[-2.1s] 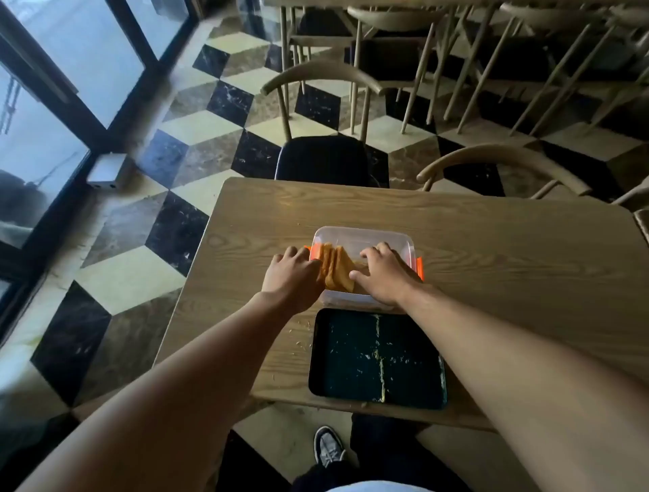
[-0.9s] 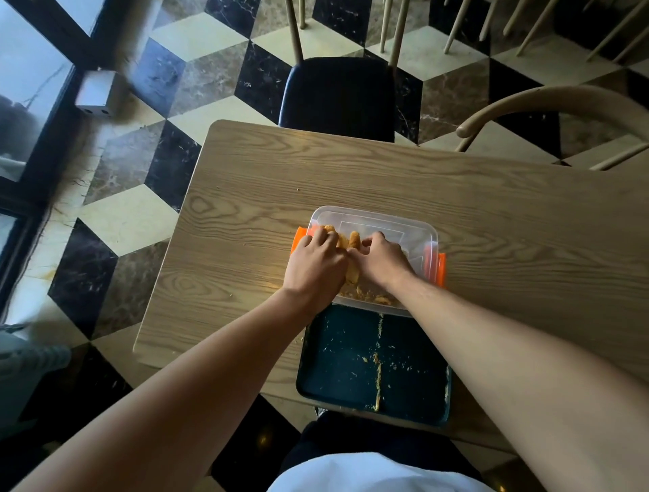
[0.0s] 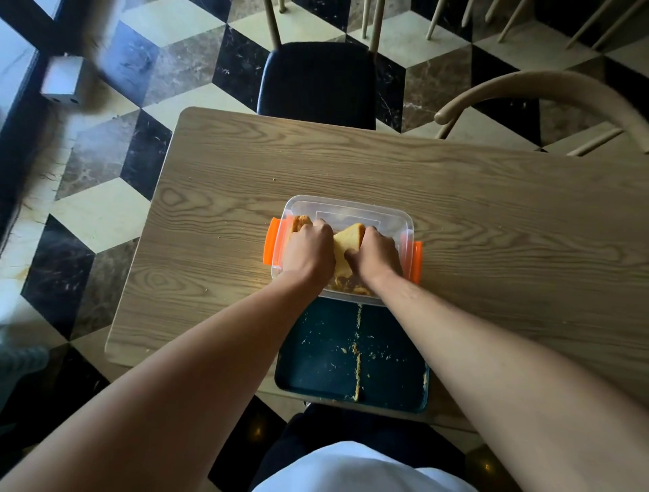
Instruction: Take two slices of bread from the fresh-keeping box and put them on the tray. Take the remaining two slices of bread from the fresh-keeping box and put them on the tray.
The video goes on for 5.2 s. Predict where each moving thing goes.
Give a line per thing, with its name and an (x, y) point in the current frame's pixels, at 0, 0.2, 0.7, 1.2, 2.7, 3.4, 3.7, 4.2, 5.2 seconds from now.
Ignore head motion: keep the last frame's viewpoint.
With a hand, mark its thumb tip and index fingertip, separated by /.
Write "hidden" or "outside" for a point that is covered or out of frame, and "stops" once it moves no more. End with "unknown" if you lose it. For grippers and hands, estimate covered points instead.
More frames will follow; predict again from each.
slice of toast bread: (348, 248) (352, 245) (388, 265) (414, 366) (393, 336) stops
slice of toast bread: (307, 231) (313, 236) (320, 259) (307, 357) (325, 323) stops
slice of toast bread: (306, 240) (306, 240) (306, 240) (306, 240) (306, 240) (306, 240) (306, 240) (306, 229) (329, 241)
slice of toast bread: (293, 240) (293, 240) (293, 240) (293, 240) (293, 240) (293, 240) (293, 240) (296, 229) (311, 231)
left hand: (317, 246)/(317, 237) (313, 249)/(317, 242) (308, 261)/(308, 238) (291, 361)/(288, 346) (313, 330)/(298, 308) (326, 347)/(335, 314) (299, 297)/(311, 263) (305, 258)/(311, 237) (308, 250)/(309, 236)
right hand: (350, 249)/(363, 239) (353, 245)/(369, 238) (395, 269)/(408, 265) (420, 365)/(427, 360) (404, 343)/(423, 328) (339, 340)/(338, 311) (315, 275)/(315, 258) (292, 238)/(308, 239) (326, 250)/(331, 254)

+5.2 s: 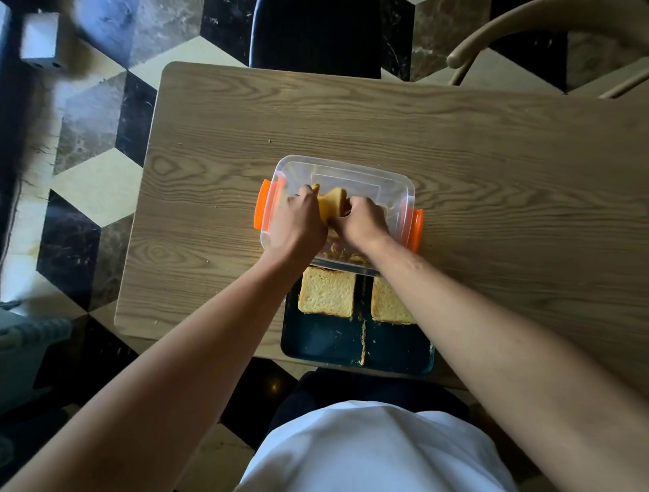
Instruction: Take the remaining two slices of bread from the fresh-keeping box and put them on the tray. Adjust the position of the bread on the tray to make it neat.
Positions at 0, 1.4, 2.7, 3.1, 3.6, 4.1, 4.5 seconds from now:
slice of toast bread: (331, 206) (399, 353) (390, 351) stops
slice of toast bread: (311, 197) (316, 347) (319, 350) (319, 350) (319, 350) (319, 350) (311, 345)
left hand: (308, 217)/(309, 202) (302, 355)/(306, 336) (304, 309)/(302, 279) (311, 330)/(319, 290) (312, 326)/(312, 290) (288, 339)/(291, 309) (295, 376)/(309, 342)
right hand: (327, 217)/(332, 220) (412, 354)/(416, 344) (340, 302)/(356, 279) (337, 294)/(350, 276) (327, 291)/(339, 273) (339, 305)/(348, 293) (333, 336)/(341, 328)

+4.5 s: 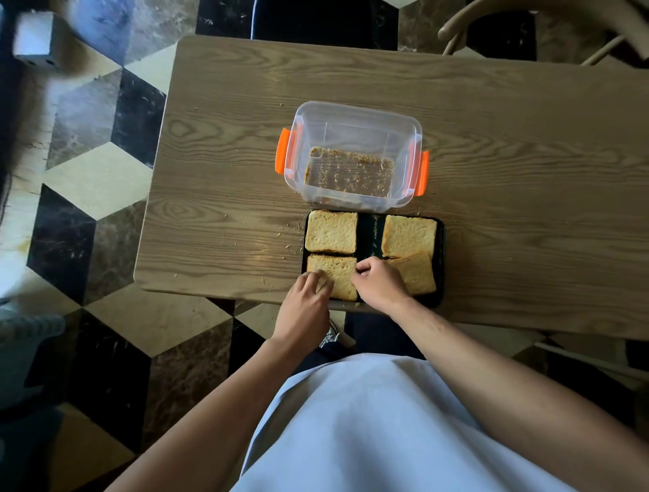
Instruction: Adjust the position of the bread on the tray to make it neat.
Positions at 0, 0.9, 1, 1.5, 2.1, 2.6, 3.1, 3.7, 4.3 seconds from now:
left hand: (318, 309)/(329, 280) (336, 300)/(336, 273) (347, 296)/(347, 271) (381, 256)/(383, 249) (392, 258)/(400, 253) (382, 273)/(382, 258) (392, 284)/(398, 279) (387, 258)/(396, 262) (390, 256)/(399, 256)
right hand: (351, 271)/(357, 267) (367, 274)/(368, 269) (387, 270)/(386, 265) (428, 258)/(431, 241) (433, 257)/(435, 241) (440, 270)/(444, 258) (433, 275)/(441, 270) (434, 277)/(444, 255) (428, 274)/(435, 251)

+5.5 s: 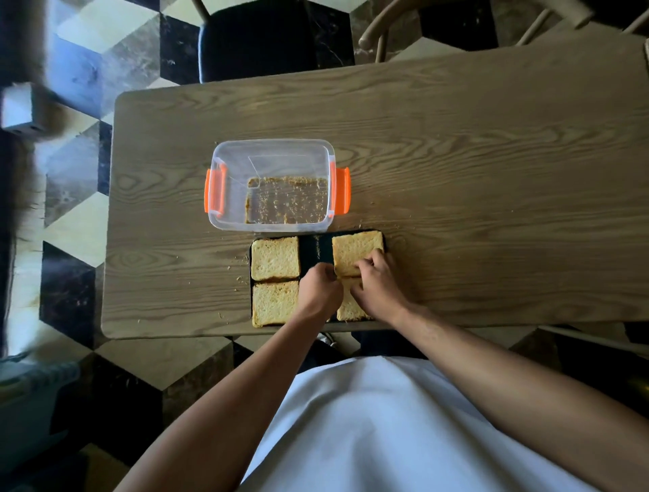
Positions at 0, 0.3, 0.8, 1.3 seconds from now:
left hand: (329, 284)/(336, 276) (302, 295)/(307, 264) (283, 313)/(282, 279) (285, 317)/(280, 288)
right hand: (355, 286)/(356, 268) (342, 294)/(331, 266) (335, 312)/(335, 272) (330, 311)/(337, 275)

